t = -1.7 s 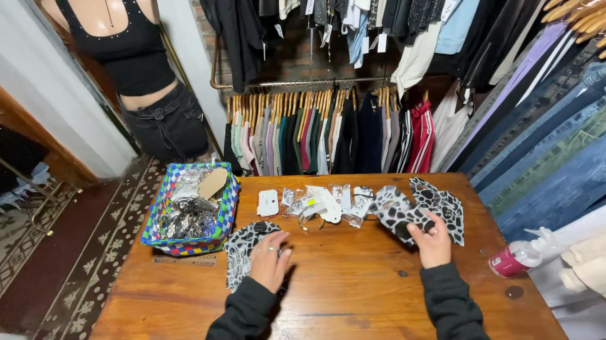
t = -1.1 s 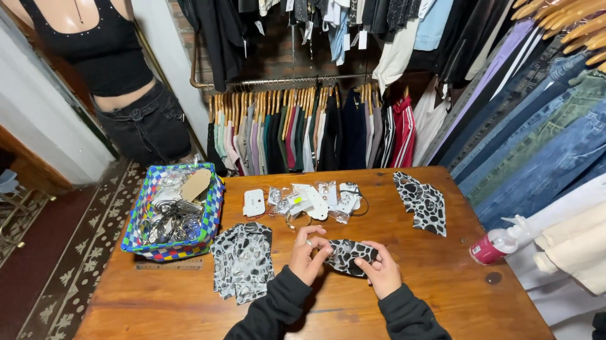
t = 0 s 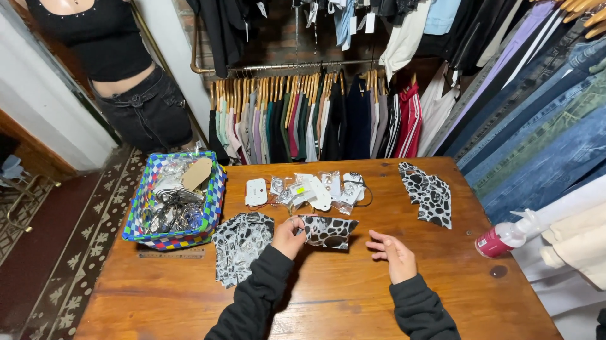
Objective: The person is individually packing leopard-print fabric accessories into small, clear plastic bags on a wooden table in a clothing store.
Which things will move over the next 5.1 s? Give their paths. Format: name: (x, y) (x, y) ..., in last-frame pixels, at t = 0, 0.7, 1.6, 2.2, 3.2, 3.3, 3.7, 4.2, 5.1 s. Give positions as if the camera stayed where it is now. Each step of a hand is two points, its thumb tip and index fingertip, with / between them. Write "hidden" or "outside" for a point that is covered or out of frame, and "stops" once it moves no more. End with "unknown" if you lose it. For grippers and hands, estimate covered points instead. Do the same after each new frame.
black-spotted plastic gift bag: (328, 231) (345, 251) (386, 223) (309, 249) (250, 244) (250, 243) (252, 254) stops
black-spotted plastic gift bag: (435, 201) (435, 201) (435, 201) (435, 201) (440, 199) (438, 200) (355, 238) (363, 244) (398, 226)
left hand: (308, 229)/(301, 231) (323, 247)/(321, 248) (339, 206)/(342, 195) (306, 242)/(307, 228) (277, 263)/(260, 230) (283, 260)/(261, 230) (345, 239)/(336, 226) (341, 246)/(351, 241) (336, 233)/(333, 229)
right hand: (386, 239)/(374, 234) (367, 248)/(372, 252) (414, 230)/(412, 232) (325, 288)/(324, 286) (427, 210)/(459, 197) (432, 216)/(458, 195) (363, 252)/(377, 236) (389, 236)/(389, 231) (427, 230)/(427, 230)

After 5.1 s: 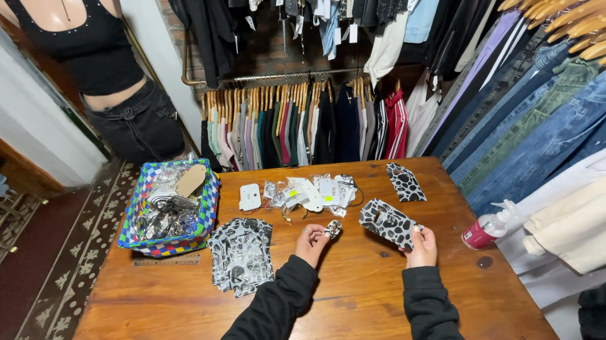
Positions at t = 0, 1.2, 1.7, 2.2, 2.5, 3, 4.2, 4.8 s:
black-spotted plastic gift bag: (388, 224) (250, 252) (245, 247) (252, 253) (252, 253) (252, 253) hidden hidden
black-spotted plastic gift bag: (405, 182) (398, 178) (408, 183) (361, 245) (352, 248) (403, 202) (353, 189) (243, 247)
white leopard-print hair tie: (332, 229) (312, 223) stops
brown leopard-print hair tie: hidden hidden hidden hidden hidden (269, 245) (265, 207) (265, 207)
left hand: (329, 234)/(325, 230) (247, 255)/(229, 226) (274, 265)/(257, 239) (347, 241)/(346, 242) (338, 238)/(339, 234) (258, 237)/(261, 234) (286, 220)/(288, 203) (265, 262)/(266, 239)
right hand: (416, 226)/(416, 227) (385, 197)/(397, 180) (418, 195)/(423, 190) (382, 234)/(376, 227) (370, 239)/(364, 239) (427, 208)/(426, 200) (360, 214)/(350, 202) (263, 292)/(256, 277)

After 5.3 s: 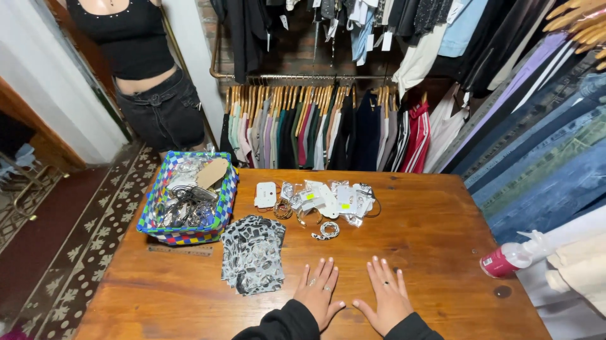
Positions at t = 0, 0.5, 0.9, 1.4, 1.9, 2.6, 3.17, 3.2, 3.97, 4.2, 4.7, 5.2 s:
black-spotted plastic gift bag: (258, 256) (258, 256) (258, 256) (258, 256) (265, 256) (324, 280) (331, 286) (331, 284) (329, 289) (331, 285) (350, 258) (347, 252)
white leopard-print hair tie: (327, 230) (327, 230) (327, 230) (327, 230) (327, 230) (366, 238) (346, 251) (345, 252) (342, 265) hidden hidden hidden
left hand: (346, 302)/(338, 267) (327, 274)/(333, 267) (312, 264)/(319, 246) (324, 273)/(317, 247) (259, 233)/(261, 232) (329, 258)/(330, 247) (317, 254)/(327, 260) (319, 254)/(328, 260) (343, 255)/(344, 256) (347, 257)/(348, 256) (344, 260)/(343, 260) (339, 249)/(344, 247)
right hand: (353, 299)/(368, 261) (394, 269)/(378, 267) (409, 267)/(383, 251) (349, 289)/(365, 259) (344, 271)/(347, 247) (371, 243)/(373, 226) (352, 253)/(351, 242) (351, 254)/(350, 244) (345, 265)/(339, 267) (348, 267)/(338, 272) (350, 279)/(351, 270) (353, 257)/(364, 224)

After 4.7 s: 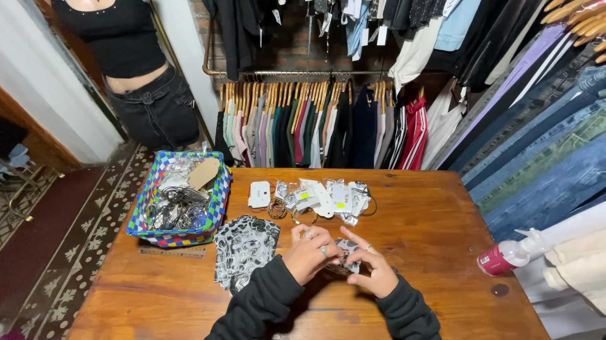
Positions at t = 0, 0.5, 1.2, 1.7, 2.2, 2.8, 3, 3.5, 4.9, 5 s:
black-spotted plastic gift bag: hidden hidden hidden hidden hidden (263, 254) (263, 254) (262, 254) (328, 286) (332, 286)
black-spotted plastic gift bag: (347, 257) (344, 249) (418, 215) stops
brown leopard-print hair tie: (276, 209) (276, 209) (276, 209) (276, 209) (282, 202) (342, 250) (344, 248) (344, 249) (356, 259) (357, 257)
left hand: (341, 258)/(339, 258) (336, 247)/(342, 244) (328, 246)/(333, 240) (265, 215)/(268, 212) (286, 209)/(281, 206) (257, 237)/(266, 221) (249, 233)/(252, 233) (248, 228)/(256, 223) (335, 246)/(332, 248) (332, 247)/(329, 250)
right hand: (346, 278)/(348, 268) (350, 255)/(361, 221) (424, 223)/(434, 217) (421, 220)/(433, 211) (425, 221)/(430, 213) (349, 250)/(349, 240) (351, 247)/(351, 238) (350, 248)/(349, 238) (349, 255)/(348, 254) (355, 248)/(349, 250)

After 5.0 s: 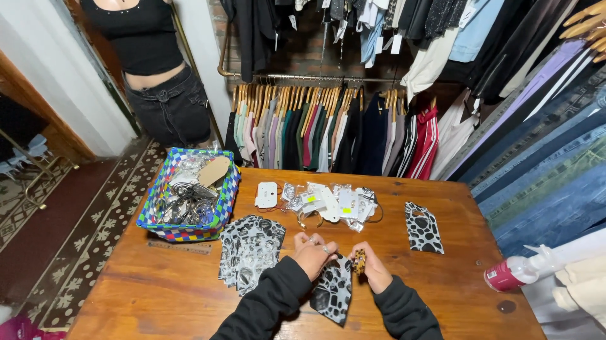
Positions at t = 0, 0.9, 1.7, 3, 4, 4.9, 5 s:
black-spotted plastic gift bag: hidden hidden hidden hidden (263, 258) (337, 280) (338, 279)
black-spotted plastic gift bag: (332, 290) (342, 291) (334, 287) (441, 223) (439, 228) stops
brown leopard-print hair tie: (359, 262) (353, 252) (341, 274) hidden hidden hidden hidden
left hand: (334, 251)/(331, 254) (344, 267)/(335, 261) (348, 261)/(342, 257) (288, 231)/(289, 219) (258, 230)/(254, 236) (347, 272)/(340, 241) (339, 260)/(337, 241)
right hand: (358, 254)/(352, 256) (361, 249)/(365, 244) (361, 265)/(344, 262) (449, 229)/(461, 226) (391, 236)/(389, 227) (348, 259)/(347, 248) (352, 259)/(350, 247)

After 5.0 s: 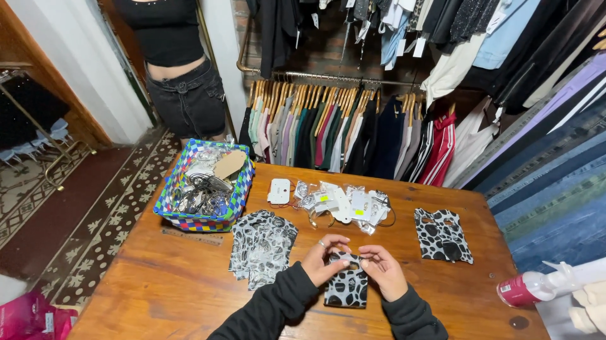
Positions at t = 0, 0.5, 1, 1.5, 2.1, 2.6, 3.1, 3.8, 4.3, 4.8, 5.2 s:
black-spotted plastic gift bag: (347, 280) (341, 294) (356, 290) (351, 293) (345, 297) (330, 304) (327, 299) (333, 296) (332, 293) (331, 286) (332, 286)
clear packet of earrings on a white card: (360, 205) (360, 205) (360, 205) (373, 207) (362, 248) (363, 264) (354, 262) (356, 263) (347, 264) (342, 263) hidden
left hand: (349, 262)/(348, 242) (349, 266)/(350, 251) (352, 278)/(355, 258) (351, 277)/(348, 270) (352, 278)/(347, 268) (341, 267)/(338, 266) (344, 264)/(344, 265) (343, 258)/(339, 260) (343, 258)/(342, 261) (336, 250)/(336, 254) (335, 248)/(335, 252)
right hand: (361, 261)/(360, 249) (353, 281)/(360, 281) (355, 231)/(355, 209) (393, 212)/(392, 199) (378, 246)/(379, 233) (373, 256)/(371, 243) (357, 260)/(356, 246) (361, 261)/(361, 249) (351, 265)/(360, 253) (349, 269)/(351, 270) (345, 270)/(348, 259)

